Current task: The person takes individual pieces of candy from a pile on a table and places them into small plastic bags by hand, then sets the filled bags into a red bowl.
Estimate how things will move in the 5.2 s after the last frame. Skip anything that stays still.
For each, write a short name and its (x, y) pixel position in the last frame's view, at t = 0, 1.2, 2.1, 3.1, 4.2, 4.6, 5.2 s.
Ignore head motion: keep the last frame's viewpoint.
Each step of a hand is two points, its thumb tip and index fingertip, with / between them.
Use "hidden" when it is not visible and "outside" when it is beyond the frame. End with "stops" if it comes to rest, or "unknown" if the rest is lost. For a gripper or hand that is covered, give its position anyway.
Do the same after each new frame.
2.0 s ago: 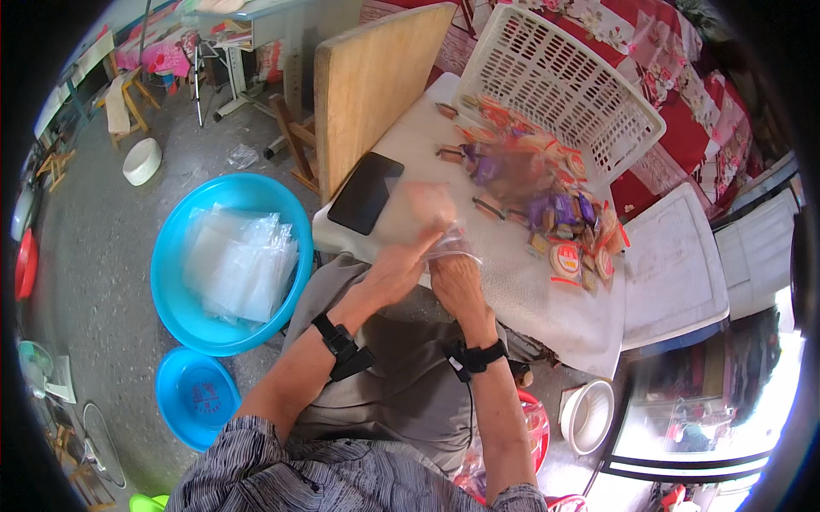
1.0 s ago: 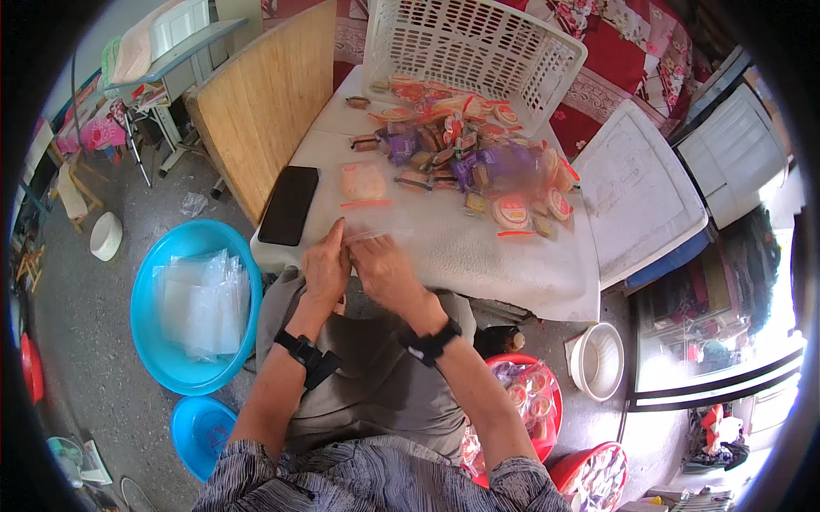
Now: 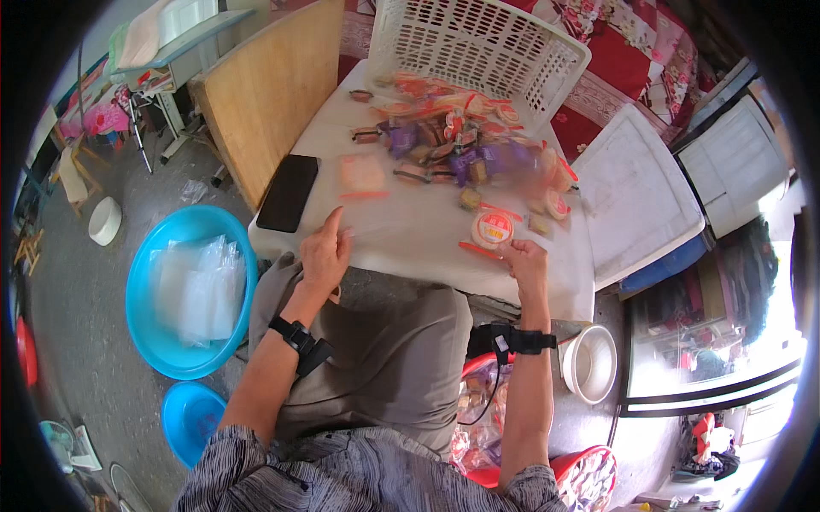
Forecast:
clear plastic zip bag: (369, 198) (365, 206) (359, 207) (366, 205) (365, 200) (357, 211) (417, 291)
round rice cracker in red-edged wrapper: (363, 175) (361, 175) (361, 173) (367, 172) (358, 172) (354, 188) (416, 261)
round rice cracker in red-edged wrapper: (492, 230) (396, 265) (368, 221) (375, 217) (368, 204) (360, 217) (434, 305)
left hand: (345, 234)/(339, 207) (356, 238)/(359, 250) (356, 240)/(361, 253) (362, 240)/(371, 247) (354, 230)/(354, 243) (340, 234)/(331, 251) (372, 325)/(372, 332)
right hand: (500, 245)/(505, 245) (434, 284)/(432, 278) (411, 257)/(412, 246) (384, 238)/(379, 240) (389, 247)/(384, 229) (394, 260)/(409, 250) (447, 312)/(448, 284)

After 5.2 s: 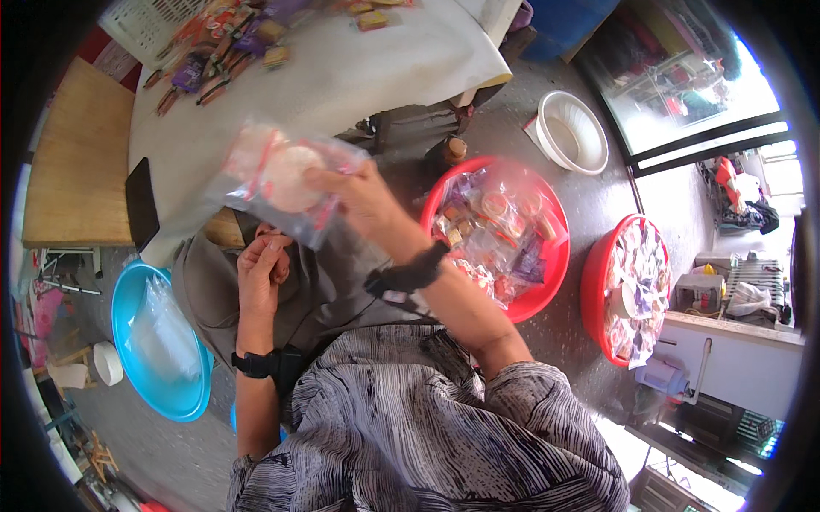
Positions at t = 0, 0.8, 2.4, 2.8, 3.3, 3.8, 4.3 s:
clear plastic zip bag: (284, 177) (551, 257) (547, 235) (500, 220) (500, 220) hidden hidden
round rice cracker in red-edged wrapper: (254, 154) (503, 261) (509, 254) hidden hidden hidden hidden
round rice cracker in red-edged wrapper: (293, 178) (524, 281) (529, 259) hidden hidden hidden hidden
left hand: (273, 240)/(283, 245) (360, 234)/(355, 239) (381, 230)/(373, 237) (398, 226)/(389, 227) (328, 238)/(323, 232) (183, 320)/(179, 323) (176, 319)/(177, 324)
right hand: (317, 172)/(309, 145) (529, 279)/(525, 273) (506, 261)/(525, 256) (517, 256)/(517, 248) (494, 167)/(497, 177) (366, 148)/(359, 142) (328, 164)/(322, 162)

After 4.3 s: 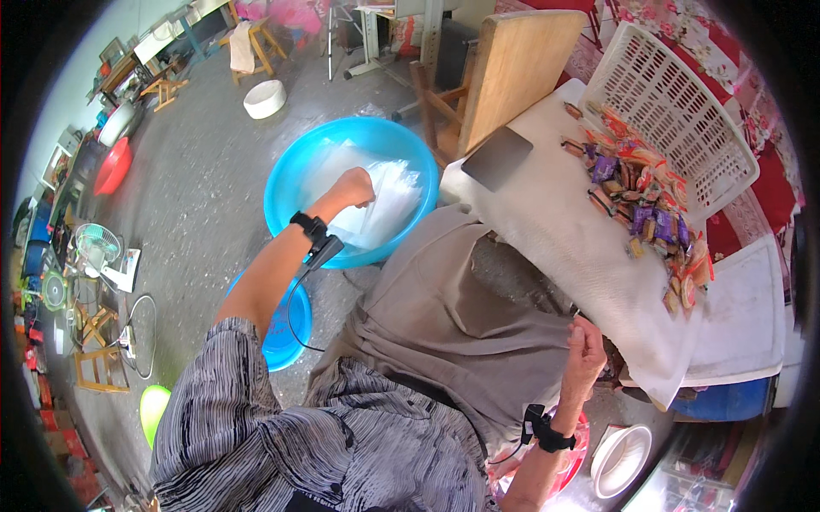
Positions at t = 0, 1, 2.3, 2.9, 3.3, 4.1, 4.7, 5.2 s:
clear plastic zip bag: (382, 205) (534, 247) (604, 307) (601, 303) (611, 291) stops
pile of wrapped snacks: (641, 192) (641, 192) (640, 207) (632, 189) (616, 200) (624, 189) (600, 211) (602, 196)
left hand: (372, 198)/(365, 198) (520, 288)/(525, 285) (574, 263)/(579, 260) (568, 271)/(571, 264) (563, 279)/(568, 270) (570, 280)/(578, 269) (574, 279)/(576, 270) (569, 290)/(575, 276)
right hand: (579, 329)/(577, 322) (556, 286)/(575, 267) (694, 260)/(689, 248) (702, 186)/(699, 196) (674, 172)/(677, 180) (654, 184)/(652, 185) (606, 123)/(620, 123) (595, 137)/(602, 120)

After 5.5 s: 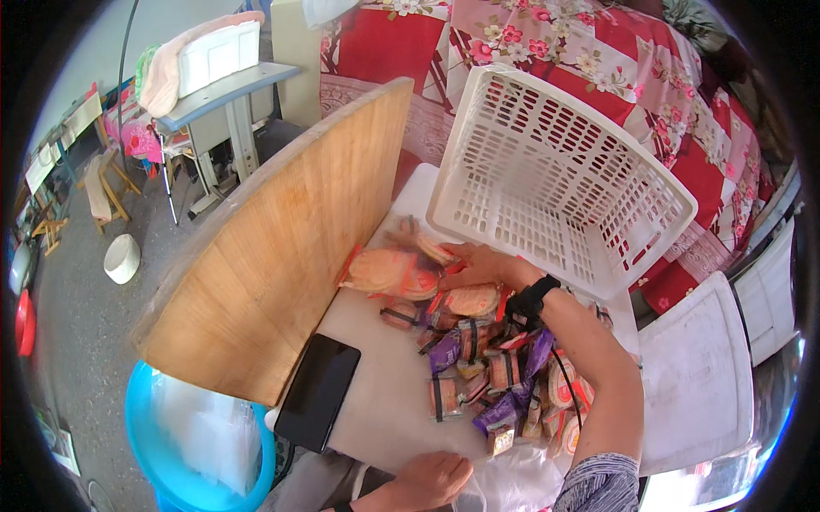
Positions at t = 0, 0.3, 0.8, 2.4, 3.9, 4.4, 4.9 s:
clear plastic zip bag: (512, 481) (506, 486) (504, 487) outside (283, 424) (390, 404) (361, 399)
pile of wrapped snacks: (480, 333) (457, 333) (471, 348) (512, 349) (514, 350) (520, 356) (525, 355)
left hand: (464, 473)/(457, 473) (461, 473)/(459, 467) (462, 470)/(458, 465) (367, 487)/(376, 486) (251, 464)/(249, 447) (360, 443)/(362, 437) (336, 430)/(343, 432)
right hand: (444, 286)/(448, 241) (403, 242)/(412, 224) (415, 235)/(417, 244) (426, 389)/(435, 350) (472, 422)/(491, 391) (456, 432)/(472, 408) (424, 392)/(426, 379)

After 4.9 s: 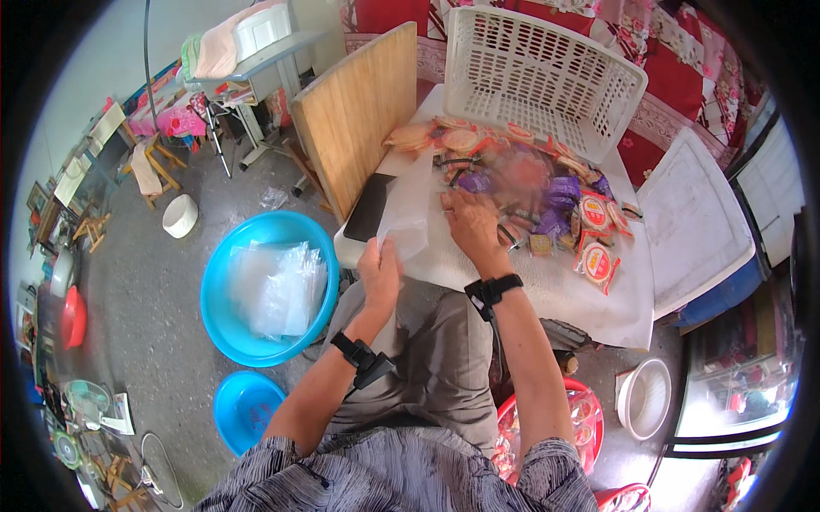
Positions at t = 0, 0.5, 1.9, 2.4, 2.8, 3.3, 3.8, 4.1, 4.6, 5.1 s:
clear plastic zip bag: (407, 211) (426, 205) (462, 230) (462, 234) (455, 229) (457, 244) (456, 245) (444, 243) (454, 255) (460, 254)
purple candy packet: (474, 183) (470, 182) (466, 265) (462, 228) (455, 218) (461, 219) (459, 218) stops
left hand: (390, 239)/(395, 246) (396, 238)/(394, 232) (436, 261)/(436, 245) (432, 268)/(435, 243) (425, 267)/(427, 239) (424, 275)/(431, 250) (419, 275)/(427, 251) (419, 277)/(427, 262) (417, 278)/(420, 269) (423, 274)/(425, 264)
right hand: (454, 212)/(454, 201) (471, 189)/(481, 178) (482, 272)/(476, 274) (468, 266)/(463, 260) (449, 253)/(447, 229) (450, 266)/(454, 238) (435, 281)/(438, 269) (440, 258)/(447, 262) (458, 202)/(445, 194) (503, 229)/(501, 219)

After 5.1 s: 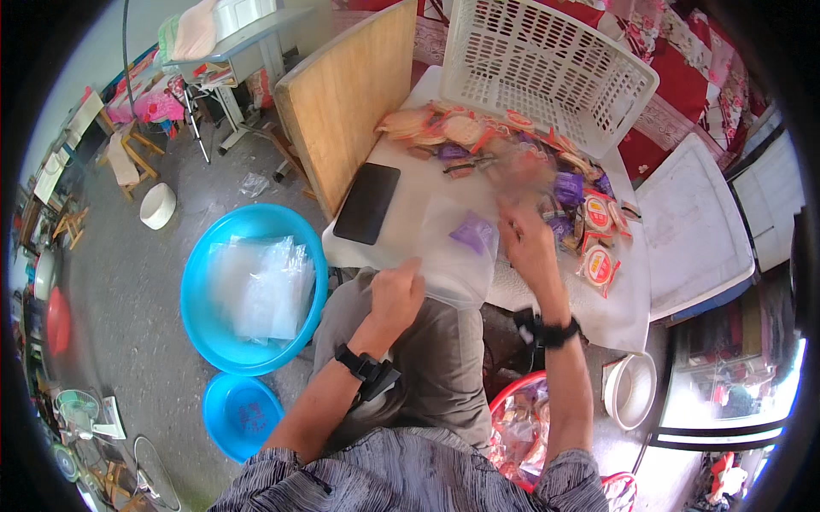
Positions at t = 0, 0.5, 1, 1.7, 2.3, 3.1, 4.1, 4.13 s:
clear plastic zip bag: (456, 253) (471, 247) (455, 223) (449, 222) (448, 228) (453, 225) (452, 230) (451, 231)
purple candy packet: (471, 232) (474, 230) (466, 201) (460, 201) stops
purple candy packet: (569, 188) (569, 188) (569, 188) (568, 187) (512, 262) (458, 254) (443, 242) (443, 243)
left hand: (416, 275)/(418, 264) (437, 276)/(443, 258) (423, 253)/(418, 243) (436, 265)/(435, 280) (443, 269)/(438, 283) (448, 267)/(450, 280) (444, 272)/(447, 287) (444, 273)/(447, 287)
right hand: (503, 228)/(501, 218) (455, 287)/(453, 265) (447, 258)/(445, 235) (576, 199)/(576, 191) (533, 277)/(533, 284) (468, 264)/(466, 271) (454, 258)/(452, 261) (453, 258)/(451, 260)

